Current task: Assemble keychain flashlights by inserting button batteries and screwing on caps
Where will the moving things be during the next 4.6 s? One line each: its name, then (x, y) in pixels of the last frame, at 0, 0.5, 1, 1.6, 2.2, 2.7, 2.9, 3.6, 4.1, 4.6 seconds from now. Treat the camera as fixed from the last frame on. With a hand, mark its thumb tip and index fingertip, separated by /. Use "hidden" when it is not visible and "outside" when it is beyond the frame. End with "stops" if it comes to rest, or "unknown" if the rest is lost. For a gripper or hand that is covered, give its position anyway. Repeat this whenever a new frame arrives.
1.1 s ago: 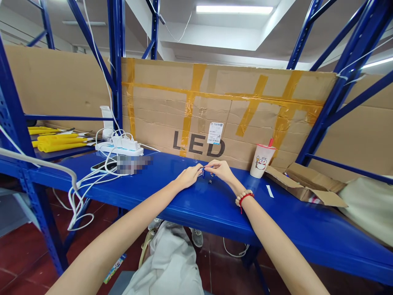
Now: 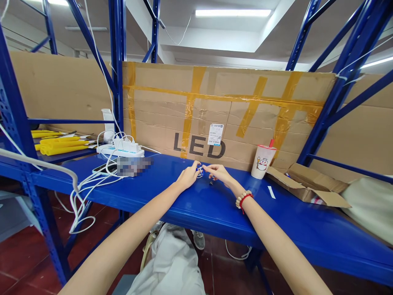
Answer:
left hand: (200, 170)/(201, 165) (199, 169)/(201, 169) (198, 165)/(198, 166) (198, 164)/(198, 167) (200, 166)/(199, 167) (199, 165)/(198, 166) (197, 164)/(197, 166) (196, 160)/(196, 165) (196, 162)/(195, 165) (196, 163)/(194, 164)
right hand: (201, 168)/(204, 172) (199, 173)/(200, 173) (204, 165)/(206, 168) (200, 175)/(201, 170) (205, 174)/(202, 173) (202, 172)/(199, 167) (200, 173)/(199, 167) (200, 167)/(199, 165) stops

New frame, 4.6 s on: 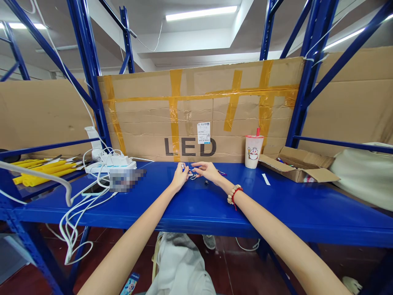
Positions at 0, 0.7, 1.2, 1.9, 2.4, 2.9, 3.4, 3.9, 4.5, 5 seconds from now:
right hand: (192, 169)/(190, 165) (191, 174)/(188, 174) (192, 175)/(196, 179) (194, 168)/(195, 174) (192, 168)/(190, 171) (193, 169)/(190, 163) (193, 172)/(192, 172) (193, 171)/(192, 170) (193, 173)/(195, 177) (193, 170)/(195, 175)

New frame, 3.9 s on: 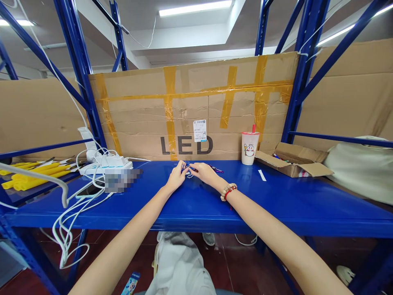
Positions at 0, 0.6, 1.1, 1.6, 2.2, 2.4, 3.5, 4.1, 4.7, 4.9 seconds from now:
right hand: (190, 170)/(189, 169) (189, 172)/(192, 176) (190, 168)/(192, 173) (191, 165)/(189, 167) (191, 165)/(191, 169) (191, 165)/(191, 170) (192, 173)/(196, 179) (193, 167)/(193, 169) (191, 169)/(188, 169) (190, 170)/(188, 171)

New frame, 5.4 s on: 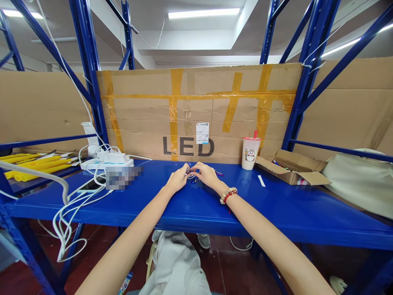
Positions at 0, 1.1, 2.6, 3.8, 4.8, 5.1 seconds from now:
blue keychain flashlight body: (187, 172) (186, 170) (194, 177) (185, 175) stops
small metal flashlight cap: (194, 182) (194, 182) (202, 178) (189, 177) stops
left hand: (189, 174)/(190, 173) (189, 170)/(188, 170) (197, 177)/(198, 180) (185, 174)/(189, 176) stops
right hand: (191, 172)/(190, 172) (192, 167)/(192, 169) (201, 174)/(203, 177) (191, 174)/(190, 176) stops

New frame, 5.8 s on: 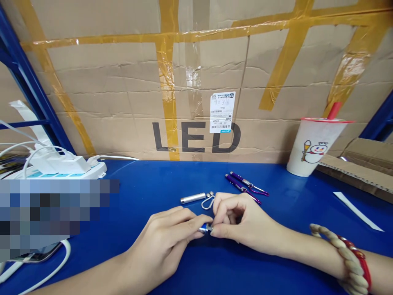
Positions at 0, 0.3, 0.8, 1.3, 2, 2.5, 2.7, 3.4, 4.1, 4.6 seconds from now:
blue keychain flashlight body: (202, 229) (199, 223) (196, 223) (193, 219) (191, 218) (193, 216) (193, 215) (193, 217) (192, 217) (197, 224)
small metal flashlight cap: (210, 229) (208, 223) (206, 221) (216, 237) (216, 237) (212, 228) (211, 225) (206, 215) (209, 210) (213, 217)
left hand: (199, 228)/(218, 222) (200, 224)/(217, 213) (200, 222)/(214, 216) (200, 219)/(209, 216) (199, 218)/(206, 213) (197, 216)/(206, 214) (196, 215)/(205, 215) (199, 219)/(209, 209) (199, 218)/(207, 207) (204, 226)/(211, 216)
right hand: (207, 236)/(216, 234) (207, 227)/(215, 231) (207, 222)/(217, 227) (206, 228)/(207, 223) (203, 259)/(204, 248) (203, 241)/(200, 239) (204, 230)/(197, 230) (207, 214)/(205, 209) (210, 210)/(200, 205) (211, 222)/(209, 215)

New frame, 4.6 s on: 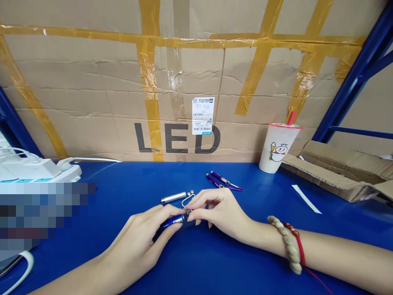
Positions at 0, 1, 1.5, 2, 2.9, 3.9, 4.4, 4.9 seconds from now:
blue keychain flashlight body: (174, 221) (176, 225) (178, 234) (177, 234) (175, 218) (176, 226) (170, 213) (174, 216)
small metal flashlight cap: (187, 213) (186, 225) (185, 234) (185, 236) (182, 217) (183, 227) (180, 209) (182, 216)
left hand: (180, 223)/(188, 214) (177, 225)/(186, 225) (178, 232)/(181, 242) (179, 235)/(188, 232) (176, 220)/(189, 220) (178, 226)/(188, 228) (175, 212)/(182, 213) (176, 215)/(180, 222)
right hand: (185, 218)/(185, 213) (184, 229)/(186, 223) (182, 244)/(187, 234) (179, 242)/(191, 243) (185, 221)/(181, 213) (179, 230)/(191, 229) (182, 220)/(185, 208) (183, 217)/(182, 213)

